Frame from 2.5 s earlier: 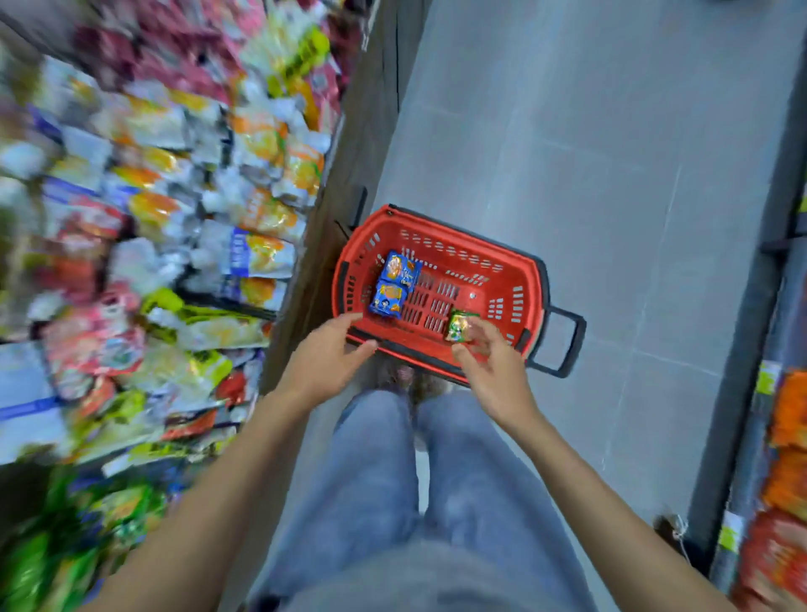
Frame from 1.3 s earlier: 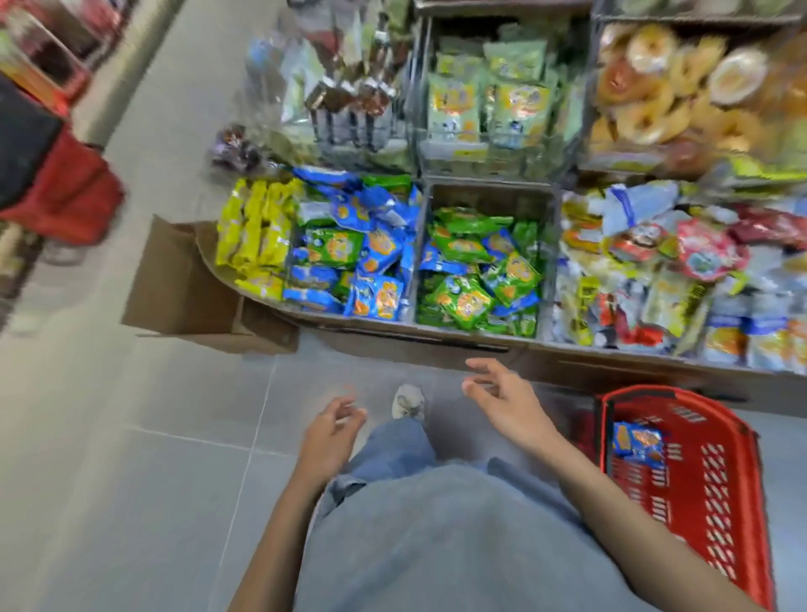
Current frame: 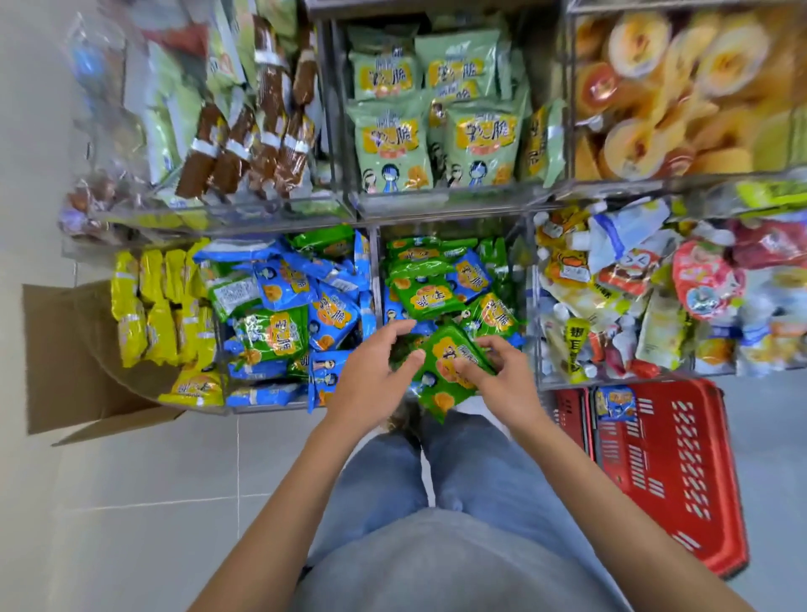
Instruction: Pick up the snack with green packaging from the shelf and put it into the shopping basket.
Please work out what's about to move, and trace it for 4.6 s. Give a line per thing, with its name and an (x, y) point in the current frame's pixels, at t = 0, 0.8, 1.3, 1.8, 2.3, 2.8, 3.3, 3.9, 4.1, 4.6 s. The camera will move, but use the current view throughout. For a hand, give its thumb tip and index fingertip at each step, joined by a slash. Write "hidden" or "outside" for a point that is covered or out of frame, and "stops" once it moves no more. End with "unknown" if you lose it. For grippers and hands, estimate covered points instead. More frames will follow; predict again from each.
green snack packet: (444, 367) (409, 361) (391, 341) hidden hidden hidden hidden hidden hidden hidden
green snack packet: (489, 315) (487, 315) (500, 312) (400, 330) (362, 321) (352, 323) (340, 317) hidden hidden hidden
green snack packet: (426, 297) (426, 297) (426, 297) (426, 297) (421, 261) (438, 260) (431, 300) (399, 349) (400, 357) (365, 344)
left hand: (421, 349)/(416, 320) (394, 343)/(400, 347) (379, 322)/(345, 320) (397, 314)/(360, 313) (365, 304)/(325, 313) (349, 305)/(308, 320) (337, 292)/(296, 303) (376, 319)/(395, 325) (400, 364)/(394, 335) (371, 341)/(350, 331)
right hand: (450, 358)/(466, 345) (467, 319)/(511, 330) (494, 322)/(518, 314) (417, 322)/(434, 301) (427, 242)/(458, 259) (437, 250)/(466, 257) (433, 284)/(452, 252) (377, 307)/(383, 289) (415, 277)/(390, 285) (430, 276)/(448, 293)

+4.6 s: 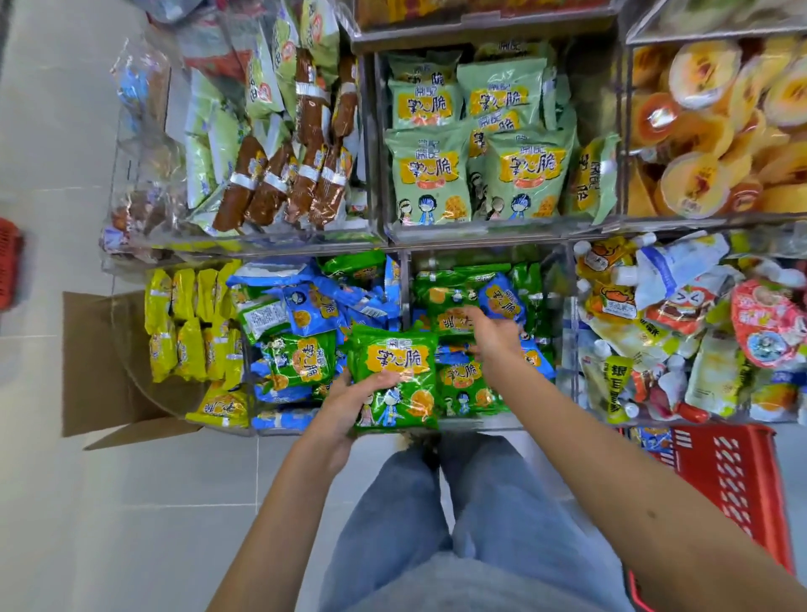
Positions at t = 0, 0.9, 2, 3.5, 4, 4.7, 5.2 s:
green snack packet: hidden hidden hidden hidden (679, 477) (640, 470) (645, 483)
green snack packet: (393, 376) (401, 381) outside (665, 492) (679, 504) (620, 520) (635, 520)
green snack packet: (451, 315) (524, 342) outside (675, 519) (716, 534) stops
left hand: (402, 380)/(378, 361) (419, 382)/(376, 355) outside (671, 499)/(651, 483) (706, 503)/(666, 485) (656, 470)/(643, 457) (658, 482)/(650, 473)
right hand: (462, 305)/(479, 322) (528, 332)/(542, 331) outside (661, 526)/(653, 525) (673, 507)/(667, 501) (623, 527)/(623, 533) (642, 525)/(639, 525)

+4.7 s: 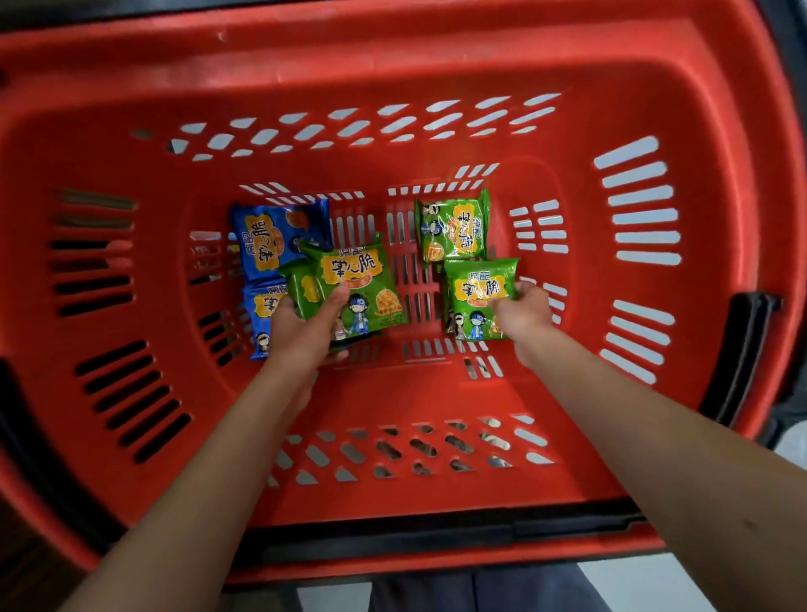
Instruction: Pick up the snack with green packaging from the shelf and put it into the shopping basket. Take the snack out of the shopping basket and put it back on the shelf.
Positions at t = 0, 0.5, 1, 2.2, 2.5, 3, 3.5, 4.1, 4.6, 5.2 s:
green snack packet: (300, 286) (329, 287) (454, 249) (462, 233) (462, 233) (462, 233) (462, 233) (462, 233) (462, 233) hidden
green snack packet: (358, 289) (383, 291) (366, 297) (429, 320) (479, 306) (476, 308) (470, 336) stops
green snack packet: (480, 298) (473, 295) (457, 322) (457, 322) hidden hidden hidden hidden hidden hidden
left hand: (339, 279)/(327, 285) (366, 280)/(356, 283) (340, 277)/(351, 286) (399, 338)/(391, 328) (422, 438)/(398, 451) (427, 430)/(406, 432) (403, 473)/(370, 421) unknown
right hand: (492, 298)/(506, 282) (481, 283)/(484, 277) (435, 266)/(445, 262) (444, 315)/(462, 299) (490, 292)/(509, 278) (509, 305)/(511, 284) (511, 374)/(536, 317) unknown

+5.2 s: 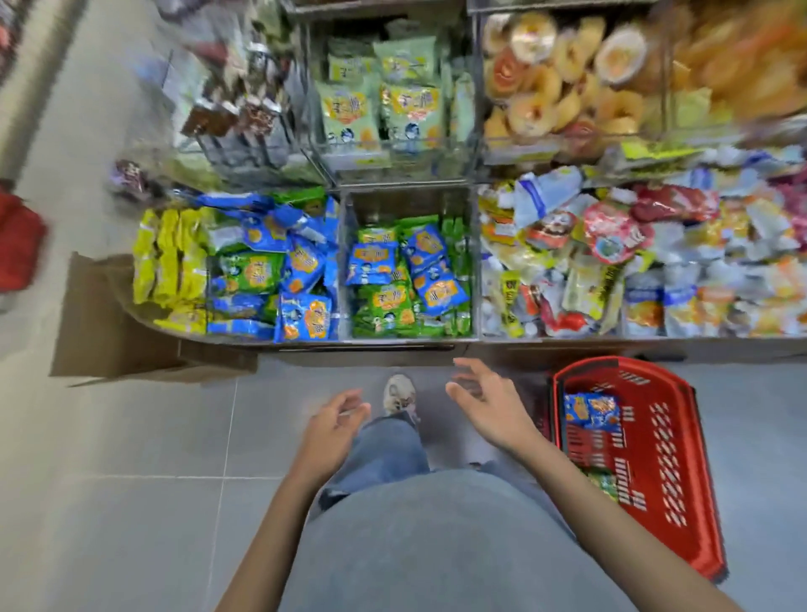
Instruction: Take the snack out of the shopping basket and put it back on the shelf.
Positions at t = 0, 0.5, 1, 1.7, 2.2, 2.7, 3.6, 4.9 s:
blue snack packet: (440, 293) (440, 291) (439, 277) (363, 279) (346, 293) (339, 283) hidden hidden
blue snack packet: (424, 245) (424, 245) (424, 245) (424, 245) (427, 243) (388, 237) (322, 282) hidden
blue snack packet: (372, 262) (372, 262) (372, 262) (372, 262) (372, 262) (372, 262) (373, 260) (344, 291)
left hand: (364, 411)/(361, 399) (347, 293)/(349, 285) (358, 285)/(361, 278) (349, 261)/(353, 265) (330, 280)/(329, 282) (325, 258)/(323, 271) (325, 278)/(319, 281) (338, 276)/(342, 289)
right hand: (445, 383)/(450, 360) (431, 290)/(440, 309) (435, 282)/(447, 284) (419, 247)/(418, 259) (413, 251)/(428, 258) (396, 246)/(395, 232) (367, 252)/(400, 262) (367, 260)/(350, 267)

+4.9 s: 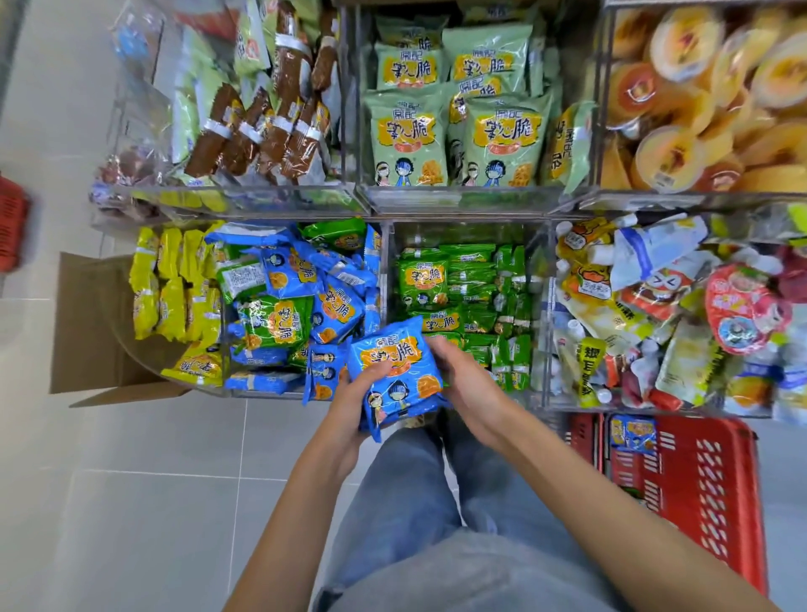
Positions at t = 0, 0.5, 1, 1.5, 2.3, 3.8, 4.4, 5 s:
blue snack packet: (395, 370) (384, 383) (395, 392) (417, 430) outside (654, 472) (649, 467) (650, 440)
green snack packet: (441, 328) (435, 354) (482, 361) (539, 457) outside (634, 519) stops
left hand: (395, 367)/(390, 362) (384, 380)/(377, 374) (389, 386)/(378, 378) (416, 424)/(416, 406) outside (662, 478)/(646, 469) (646, 442)/(628, 435) (628, 431)/(620, 417)
right hand: (427, 338)/(403, 340) (425, 358)/(447, 367) (481, 360)/(511, 343) (534, 461)/(544, 441) outside (663, 510)/(655, 510) (651, 469)/(642, 466) (643, 440)/(646, 445)

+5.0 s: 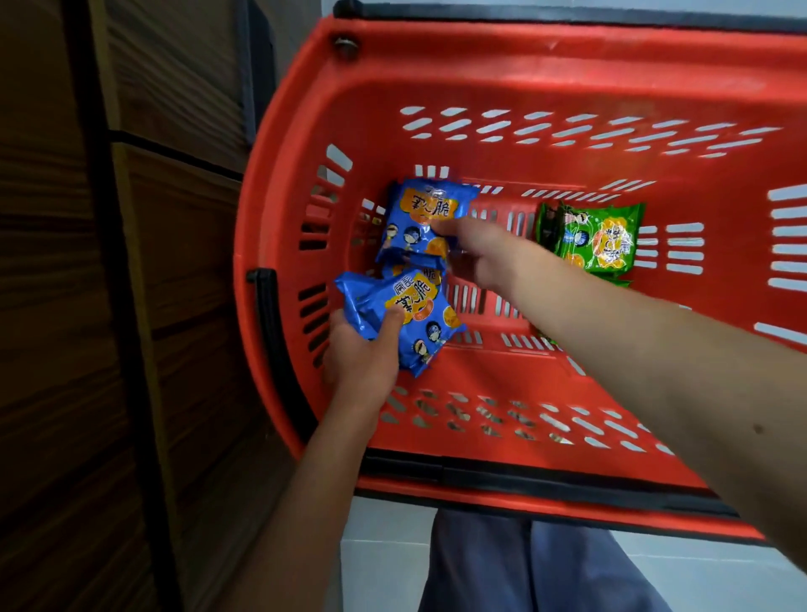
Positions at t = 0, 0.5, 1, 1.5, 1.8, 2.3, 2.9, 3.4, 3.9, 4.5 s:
blue snack packet: hidden hidden (365, 306) (376, 322) (386, 326) (404, 307) (406, 306) (412, 309) stops
blue snack packet: (406, 313) (409, 314) (439, 302) (417, 292) (427, 294) hidden hidden hidden hidden hidden
left hand: (393, 303)/(370, 301) (394, 301)/(379, 306) (385, 290)/(374, 298) (363, 316)/(353, 311) (370, 314)/(375, 314) (371, 298)/(355, 273) (326, 360)/(329, 326) (352, 414)/(336, 356) unknown
right hand: (427, 231)/(436, 232) (442, 225)/(450, 234) (447, 287)/(462, 277) (422, 310)/(433, 302) (448, 304)/(445, 299) (415, 308)/(430, 304) (408, 302)/(431, 300) (495, 383)/(514, 323) unknown

